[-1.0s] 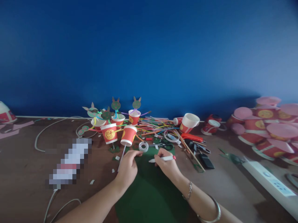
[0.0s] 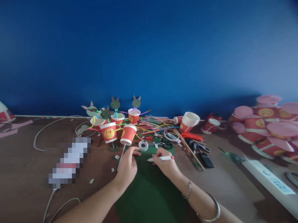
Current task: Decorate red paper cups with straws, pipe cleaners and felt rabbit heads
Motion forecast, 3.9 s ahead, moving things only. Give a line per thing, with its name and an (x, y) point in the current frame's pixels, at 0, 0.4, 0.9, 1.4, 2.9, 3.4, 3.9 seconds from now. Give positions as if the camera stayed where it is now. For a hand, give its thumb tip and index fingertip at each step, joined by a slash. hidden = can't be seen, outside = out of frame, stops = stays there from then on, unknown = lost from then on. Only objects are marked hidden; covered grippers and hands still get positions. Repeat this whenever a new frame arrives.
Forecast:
left hand: (132, 160)/(139, 151) (134, 157)/(138, 155) (134, 154)/(140, 156) stops

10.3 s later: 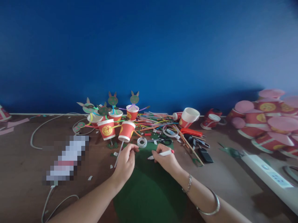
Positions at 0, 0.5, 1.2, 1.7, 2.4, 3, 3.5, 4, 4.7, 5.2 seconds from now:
left hand: (134, 150)/(139, 149) (133, 149)/(138, 149) (133, 150)/(138, 149) (134, 150)/(138, 149) (133, 150)/(138, 150) (134, 150)/(138, 149) (134, 150)/(130, 154) (137, 147)/(137, 157) (132, 145)/(134, 156) (132, 145)/(134, 156)
right hand: (153, 151)/(158, 156) (152, 156)/(157, 160) (152, 156)/(157, 160) (151, 157)/(157, 161) (153, 156)/(157, 160) stops

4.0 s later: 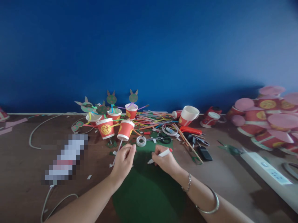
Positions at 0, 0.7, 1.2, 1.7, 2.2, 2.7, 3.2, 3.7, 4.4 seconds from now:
left hand: (136, 146)/(136, 155) (131, 144)/(133, 155) stops

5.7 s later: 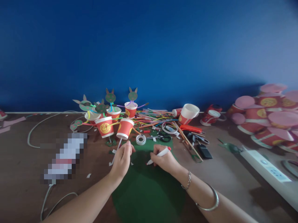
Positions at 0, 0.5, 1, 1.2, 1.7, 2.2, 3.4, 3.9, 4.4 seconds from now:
white marker with red end: (159, 156) (162, 150) (163, 152) (162, 153) (162, 153) (163, 153) (157, 153) (157, 152) (153, 154)
right hand: (151, 155)/(156, 158) (155, 147)/(159, 152) (156, 151)/(161, 153) (155, 153)/(160, 155) (155, 153)/(160, 155) (156, 154)/(160, 155) (148, 150)/(153, 154) (150, 149)/(154, 154) (145, 151)/(150, 155)

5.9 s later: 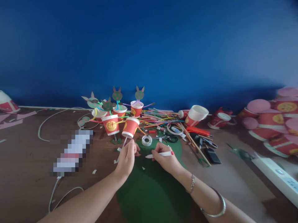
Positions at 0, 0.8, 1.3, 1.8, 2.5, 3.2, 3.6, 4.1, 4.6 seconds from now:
white marker with red end: (160, 155) (159, 156) (158, 156) (159, 155) (164, 154) stops
right hand: (153, 152)/(157, 156) (152, 153)/(157, 158) (150, 153)/(155, 157) (151, 151)/(156, 156) (157, 151)/(161, 156) (157, 151)/(161, 156) (157, 150)/(161, 155) (159, 151)/(163, 155) (158, 153)/(162, 156)

